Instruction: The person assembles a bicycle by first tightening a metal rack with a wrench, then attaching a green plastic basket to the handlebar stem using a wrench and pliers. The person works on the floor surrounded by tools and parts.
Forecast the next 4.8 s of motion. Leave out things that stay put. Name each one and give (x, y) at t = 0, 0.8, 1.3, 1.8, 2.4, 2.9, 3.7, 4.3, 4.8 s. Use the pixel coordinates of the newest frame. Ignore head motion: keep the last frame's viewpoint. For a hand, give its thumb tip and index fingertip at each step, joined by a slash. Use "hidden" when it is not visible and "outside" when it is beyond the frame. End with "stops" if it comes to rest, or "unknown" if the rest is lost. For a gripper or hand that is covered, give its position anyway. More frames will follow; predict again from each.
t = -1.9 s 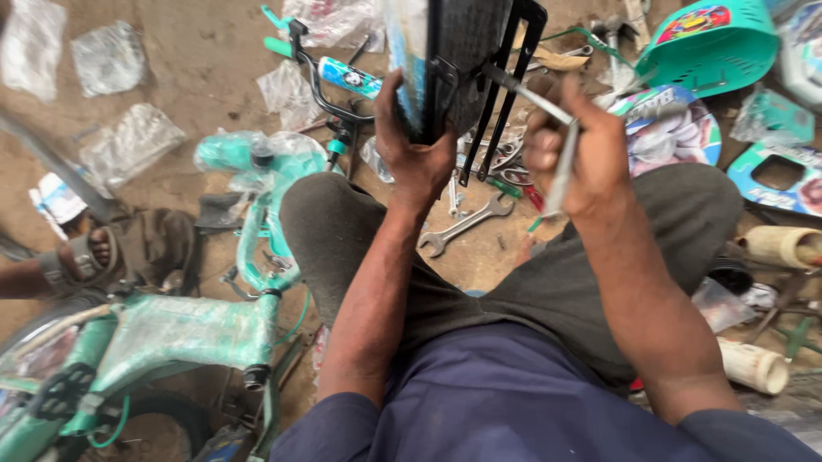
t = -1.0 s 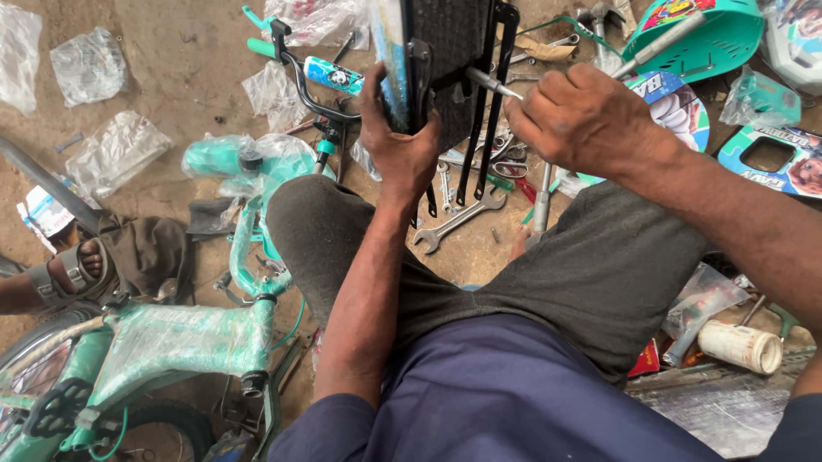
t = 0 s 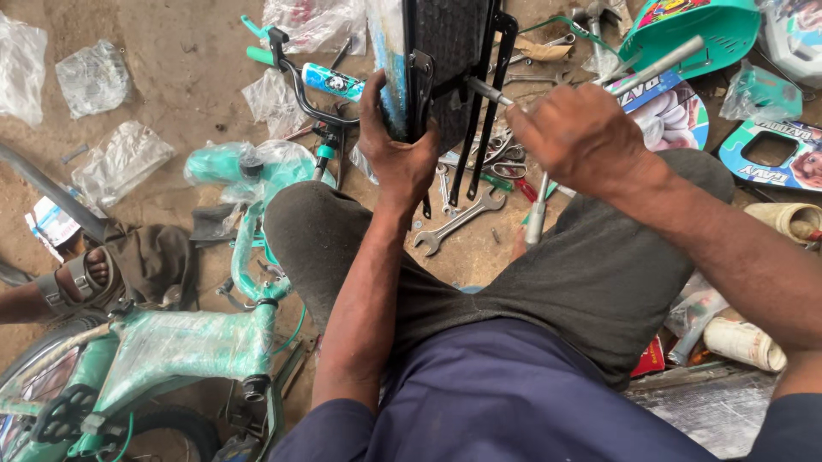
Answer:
black metal rack with padded seat: (443, 71) (455, 73) (417, 63) (434, 67) (406, 60) (438, 61) (442, 64) (458, 64) (460, 64)
three-way socket wrench: (559, 128) (567, 120) (537, 130) (553, 110) (544, 120) (552, 119) (546, 122) (551, 132) (555, 129)
left hand: (426, 115)/(377, 68) (429, 119)/(386, 69) (412, 105)/(359, 67) (415, 111)/(367, 65) (401, 101)/(345, 65) (414, 111)/(371, 65) (422, 108)/(375, 65) (440, 109)/(392, 67) (443, 113)/(397, 69)
right hand: (528, 117)/(519, 107) (532, 121)/(527, 109) (514, 120)/(506, 99) (529, 102)/(513, 94) (523, 115)/(517, 99) (520, 104)/(517, 99) (516, 114)/(517, 106) (534, 133)/(536, 115) (538, 127)/(524, 115)

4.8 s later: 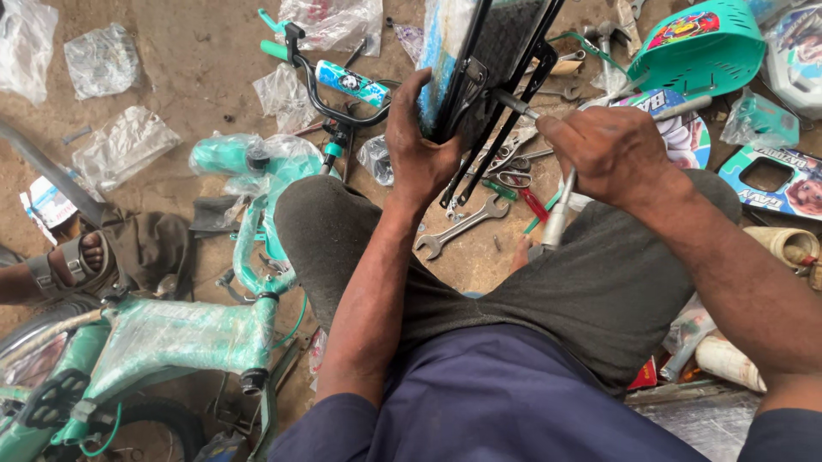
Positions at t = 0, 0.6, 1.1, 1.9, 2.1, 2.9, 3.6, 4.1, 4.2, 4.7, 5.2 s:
black metal rack with padded seat: (488, 71) (485, 71) (467, 70) (459, 69) (459, 70) (480, 75) (439, 71) (448, 79) (447, 79) (464, 82) (479, 86)
three-way socket wrench: (578, 141) (575, 161) (581, 137) (578, 151) (582, 140) (556, 150) (563, 143) (556, 155) (555, 155) (543, 161) (542, 167)
left hand: (466, 118)/(426, 71) (457, 115)/(418, 73) (444, 113)/(397, 69) (441, 111)/(394, 71) (438, 113)/(390, 68) (463, 116)/(420, 75) (425, 114)/(381, 75) (429, 119)/(389, 74) (431, 119)/(392, 74) (439, 121)/(414, 77) (457, 123)/(430, 85)
right hand: (561, 138)/(548, 126) (549, 136)/(543, 127) (561, 133)/(565, 119) (566, 130)/(551, 111) (563, 137)/(562, 119) (528, 140)/(529, 129) (564, 115)/(553, 112) (537, 145)/(541, 131) (533, 147)/(538, 134) (522, 152)/(530, 143) (525, 151)/(521, 148)

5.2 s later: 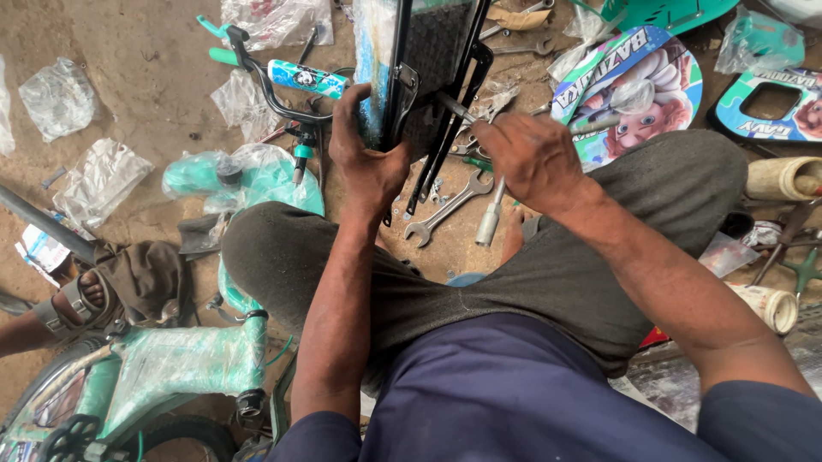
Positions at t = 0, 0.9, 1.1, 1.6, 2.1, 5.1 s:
black metal rack with padded seat: (421, 77) (393, 72) (403, 68) (421, 75) (427, 69) hidden
left hand: (408, 119)/(368, 86) (381, 117)/(342, 90) (390, 118)/(349, 90) (409, 121)/(367, 89) (400, 123)/(366, 95) (651, 135)/(653, 114)
right hand: (489, 134)/(484, 131) (498, 139)/(497, 122) (480, 128)/(478, 116) (482, 134)/(482, 133) (482, 141)/(485, 128) (762, 137)/(800, 139)

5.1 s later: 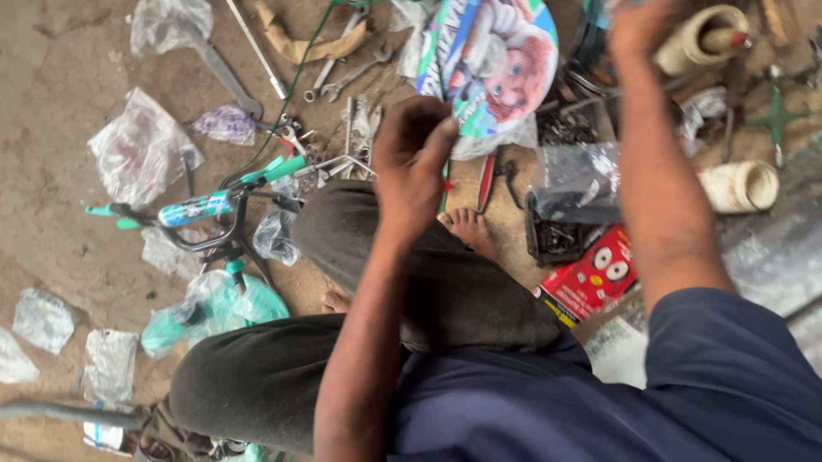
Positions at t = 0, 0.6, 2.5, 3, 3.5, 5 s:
round Bazooka cartoon wheel cover: (491, 64) (491, 64) hidden hidden (557, 46) (557, 46)
black handlebar with teal grips and pad: (203, 225) (203, 225) (203, 225) (203, 225) (195, 220) (376, 70)
left hand: (452, 124)/(442, 104) (506, 153)/(501, 140) (371, 223)/(350, 185) (359, 214)/(339, 182) (266, 221)/(244, 204) (295, 246)/(292, 236)
right hand: (612, 4)/outside (502, 128)/(500, 119) unknown

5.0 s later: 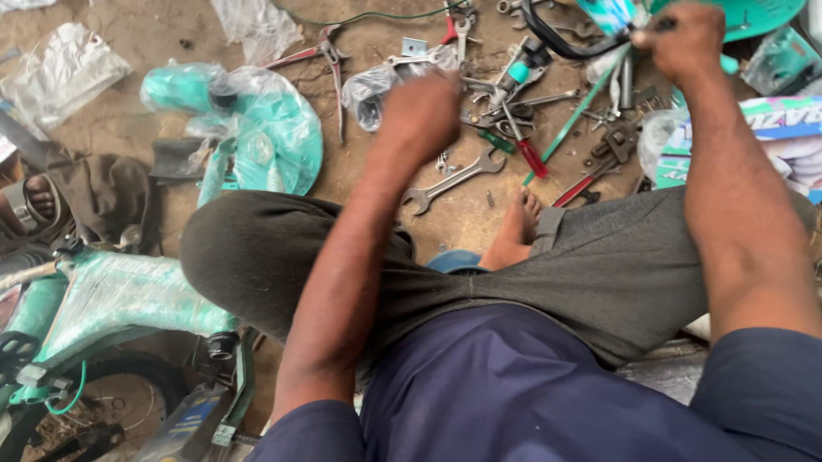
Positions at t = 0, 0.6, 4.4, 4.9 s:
black handlebar with teal grips and pad: (601, 32) (616, 79) stops
plastic-wrapped teal bicycle frame: (135, 295) (135, 295) (368, 50) (408, 35)
left hand: (440, 103)/(442, 93) (159, 327)/(111, 321) unknown
right hand: (636, 44)/(654, 30) (469, 80)/(473, 58) (420, 181)/(433, 179) (442, 150)/(444, 159)

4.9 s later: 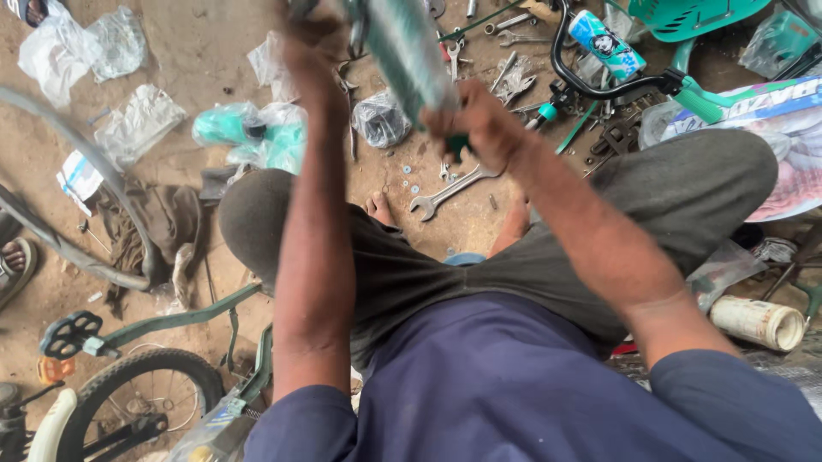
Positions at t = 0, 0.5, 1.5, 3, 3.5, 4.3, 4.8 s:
plastic-wrapped teal bicycle frame: (405, 45) (426, 14) outside outside outside outside outside
dark metal cutting pliers: hidden hidden hidden (440, 136) (417, 114) (393, 109) (394, 110)
left hand: (288, 7)/outside outside/(405, 26) outside outside outside outside/(260, 5) outside
right hand: (424, 117)/(431, 129) (454, 38)/(459, 42) (523, 71)/(534, 63) (459, 172)/(439, 167) (457, 135)/(425, 135) (433, 125)/(399, 125) (422, 145)/(420, 151)

